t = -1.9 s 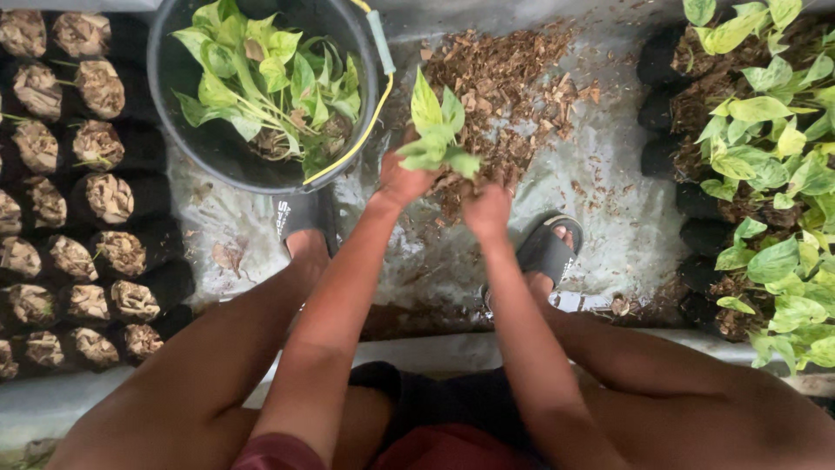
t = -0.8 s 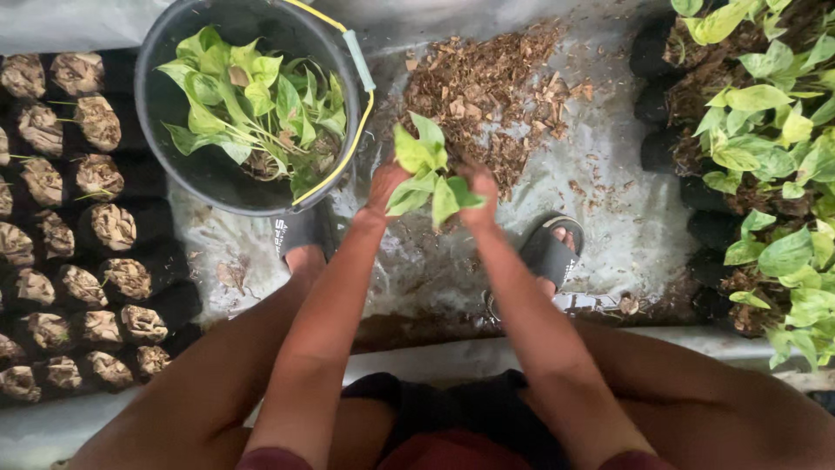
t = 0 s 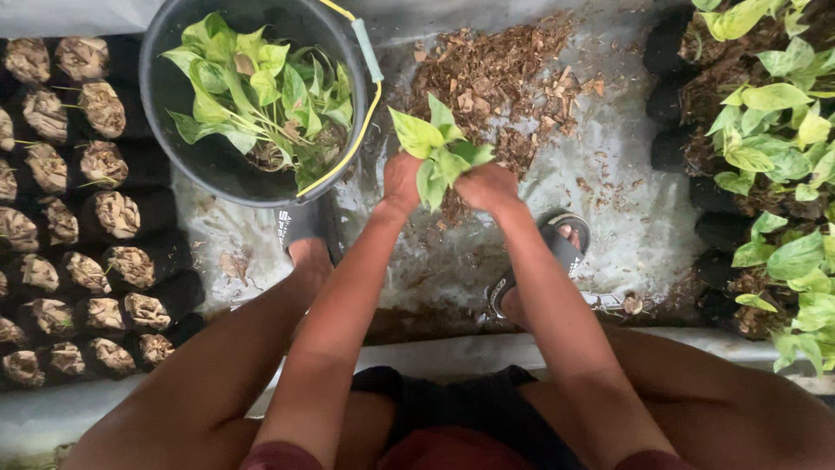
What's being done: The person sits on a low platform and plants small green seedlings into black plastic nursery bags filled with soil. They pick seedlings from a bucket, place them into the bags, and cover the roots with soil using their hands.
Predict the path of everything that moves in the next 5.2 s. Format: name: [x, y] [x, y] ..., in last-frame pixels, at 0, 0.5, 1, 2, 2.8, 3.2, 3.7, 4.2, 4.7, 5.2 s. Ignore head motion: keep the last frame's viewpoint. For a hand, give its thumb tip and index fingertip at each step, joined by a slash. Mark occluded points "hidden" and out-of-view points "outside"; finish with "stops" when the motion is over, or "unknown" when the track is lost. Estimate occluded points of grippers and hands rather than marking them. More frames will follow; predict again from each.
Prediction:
green seedling in black nursery bag: [441, 157] [436, 161] [443, 171] [434, 179] [428, 191] [435, 193] [445, 194] [441, 194] [444, 180] [451, 182]
left hand: [438, 165]/[434, 155] [435, 172]/[430, 168] [426, 166]/[419, 146] [442, 178]/[440, 157] [419, 179]/[422, 161] [427, 184]/[421, 163] [428, 178]/[427, 162] [429, 179]/[429, 164] [434, 175]/[432, 165] [441, 180]/[443, 156]
right hand: [458, 175]/[467, 182] [462, 173]/[465, 168] [461, 163]/[465, 149] [464, 125]/[462, 91] [478, 171]/[468, 140] [473, 190]/[466, 164] [476, 176]/[477, 151] [466, 195]/[459, 166] [460, 165]/[470, 153] [490, 156]/[489, 171]

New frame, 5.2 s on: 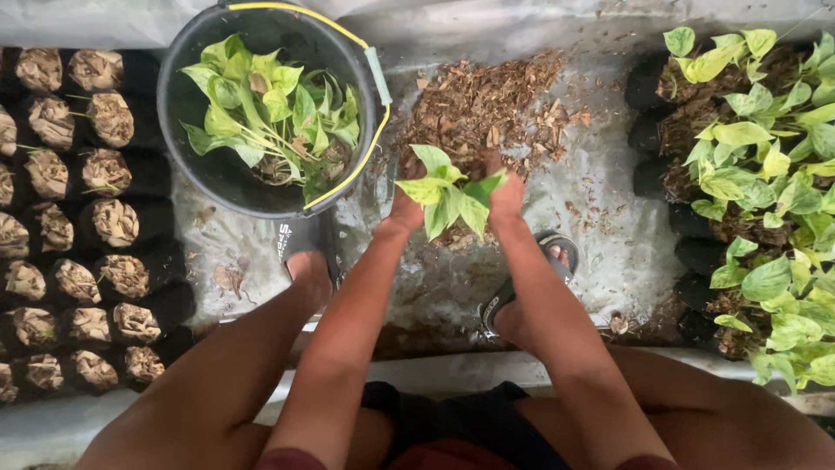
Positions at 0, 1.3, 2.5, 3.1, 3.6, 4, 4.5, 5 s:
green seedling in black nursery bag: [450, 193] [492, 162] [473, 171] [481, 175] [490, 167] [534, 108] [644, 176] [718, 218]
left hand: [441, 191]/[443, 168] [457, 162]/[452, 166] [452, 183]/[444, 167] [440, 170]/[438, 162] [455, 170]/[453, 147] [445, 111]/[478, 106] [515, 146]/[508, 131] [493, 264]/[481, 250]
right hand: [487, 169]/[486, 183] [489, 163]/[488, 161] [468, 193]/[478, 182] [477, 186]/[486, 174] [485, 169]/[479, 163] [537, 130]/[536, 111] [679, 182]/[641, 173] [676, 221]/[682, 214]

